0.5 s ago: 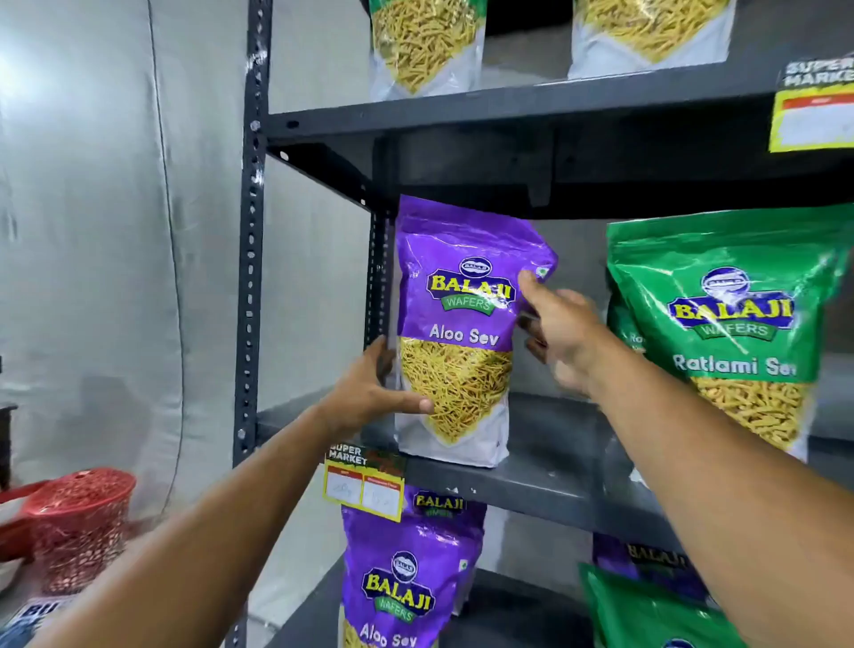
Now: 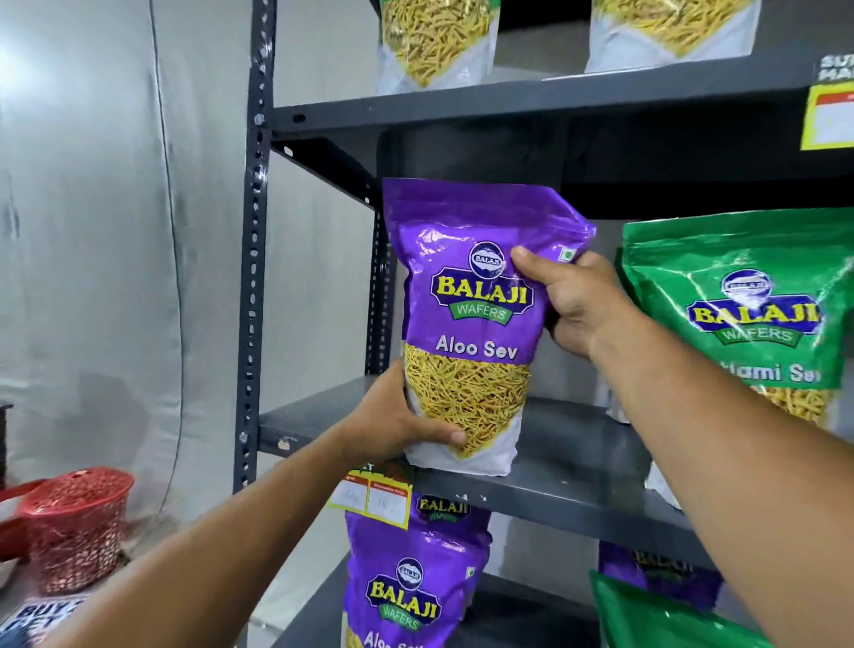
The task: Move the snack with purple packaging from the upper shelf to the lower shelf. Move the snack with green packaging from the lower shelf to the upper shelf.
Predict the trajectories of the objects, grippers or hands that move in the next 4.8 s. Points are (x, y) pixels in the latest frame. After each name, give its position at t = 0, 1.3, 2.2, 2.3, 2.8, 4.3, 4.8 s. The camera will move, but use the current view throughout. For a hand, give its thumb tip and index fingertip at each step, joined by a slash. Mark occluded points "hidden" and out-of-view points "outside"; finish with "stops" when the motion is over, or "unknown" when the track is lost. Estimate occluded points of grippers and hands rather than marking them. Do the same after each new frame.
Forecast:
purple Balaji Aloo Sev snack bag: (472, 326) outside outside stops
green Balaji Ratlami Sev snack bag: (667, 623) (667, 623) (667, 623) (667, 623) outside (604, 332) (546, 342)
left hand: (464, 443)/(444, 372) outside outside outside outside (567, 516)/(535, 458) (521, 460)/(503, 425)
right hand: (503, 261)/(512, 250) (573, 572)/(556, 568) (666, 637)/(656, 563) outside/(679, 582) outside/(701, 627) (616, 208)/(606, 152) (552, 256)/(547, 220)

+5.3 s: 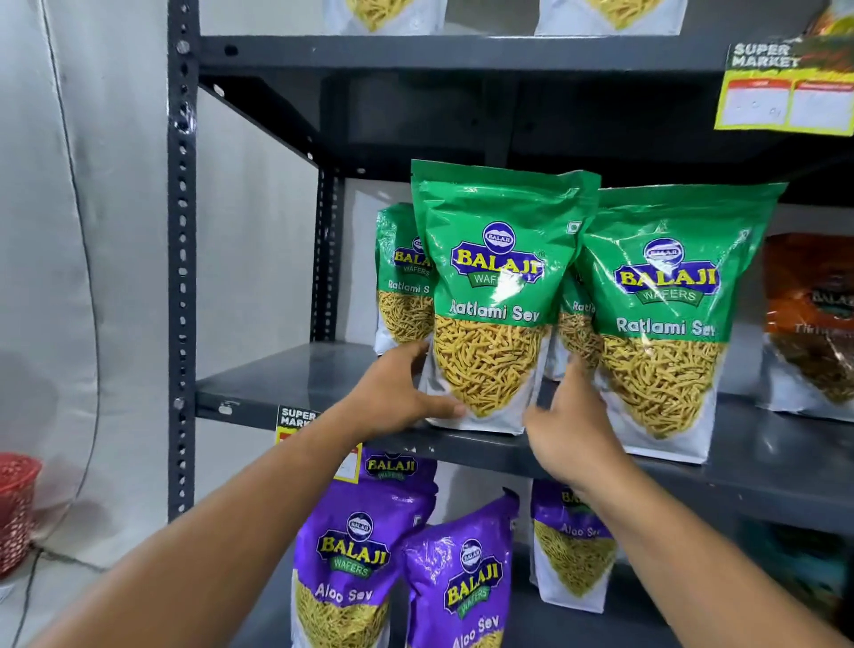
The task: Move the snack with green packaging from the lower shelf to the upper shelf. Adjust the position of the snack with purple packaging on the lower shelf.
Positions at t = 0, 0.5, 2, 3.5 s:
purple Balaji Aloo Sev snack bag: (462, 588) (462, 588) (462, 588) (609, 622)
green Balaji Ratlami Sev snack bag: (494, 298) (430, 290) (417, 372) (417, 372)
left hand: (462, 415)/(452, 360) (382, 400)/(387, 367) outside outside
right hand: (529, 401)/(558, 349) (463, 394)/(462, 378) outside/(527, 609) outside

